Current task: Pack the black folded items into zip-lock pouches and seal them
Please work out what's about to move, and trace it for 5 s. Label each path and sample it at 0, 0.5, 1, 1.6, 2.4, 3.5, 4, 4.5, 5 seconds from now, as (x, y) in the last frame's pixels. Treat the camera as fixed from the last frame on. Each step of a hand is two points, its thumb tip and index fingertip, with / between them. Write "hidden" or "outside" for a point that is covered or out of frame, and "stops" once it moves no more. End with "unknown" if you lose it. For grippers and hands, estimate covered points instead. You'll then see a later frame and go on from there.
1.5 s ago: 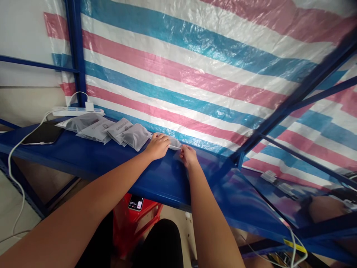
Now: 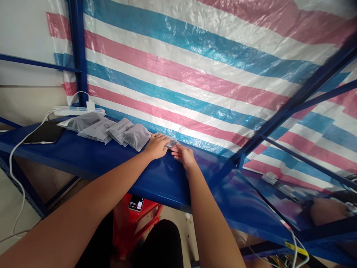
left hand: (164, 146)/(168, 147) (161, 143)/(165, 142) (159, 141)/(161, 140) (161, 142)/(163, 140) (160, 142)/(163, 139) (167, 150)/(170, 147) (167, 150)/(167, 147) (168, 150)/(168, 149) (168, 150)/(167, 151)
right hand: (176, 144)/(173, 147) (184, 144)/(184, 147) (188, 146)/(188, 147) (191, 146)/(189, 147) (192, 147)/(191, 148) (168, 150)/(168, 149) (176, 150)/(176, 150) (182, 150)/(183, 150) (182, 149)/(182, 149)

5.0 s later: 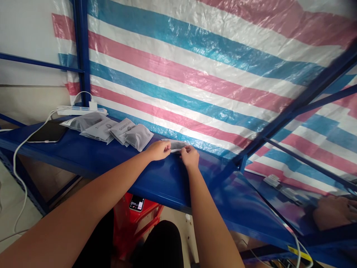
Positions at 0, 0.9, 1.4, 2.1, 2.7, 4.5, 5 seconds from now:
left hand: (169, 151)/(168, 152) (171, 152)/(169, 151) (167, 150)/(166, 150) (163, 146)/(164, 146) (163, 146)/(166, 146) (159, 144)/(162, 144) (160, 144)/(164, 144)

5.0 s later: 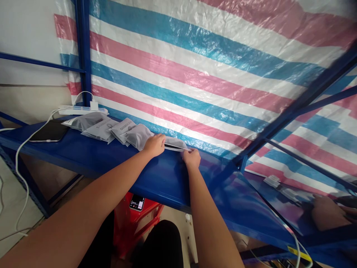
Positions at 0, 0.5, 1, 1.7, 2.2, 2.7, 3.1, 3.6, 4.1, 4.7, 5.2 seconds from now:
frosted zip-lock pouch: (174, 144) (174, 143) (174, 144) (178, 143) (174, 147) (174, 148) (175, 148) (178, 147) (179, 147) (181, 147) (175, 144)
black folded item: hidden hidden hidden hidden hidden hidden hidden (177, 148) (178, 148) (180, 149) (182, 156)
left hand: (160, 144)/(164, 144) (161, 143)/(164, 143) (160, 145)/(164, 145) (173, 145)/(172, 146) (162, 141)/(165, 142) (166, 140)/(165, 142) (165, 144)/(166, 144) (166, 147)/(170, 143) (166, 147)/(171, 142) (170, 140)/(166, 147) (163, 134)/(161, 140)

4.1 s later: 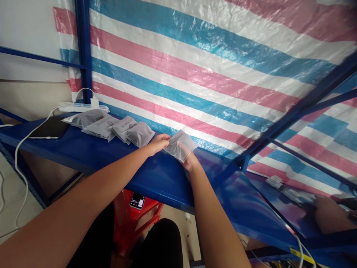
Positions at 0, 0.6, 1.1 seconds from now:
black folded item: (180, 147) (182, 148) (184, 155)
left hand: (167, 146)/(173, 141) (171, 138)/(167, 145) (165, 132)/(162, 139)
right hand: (178, 142)/(177, 139) (181, 142)/(181, 138) (185, 144)/(182, 143)

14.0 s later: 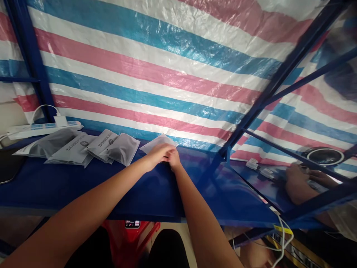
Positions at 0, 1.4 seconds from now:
left hand: (174, 149)/(175, 152) (159, 156)/(160, 153)

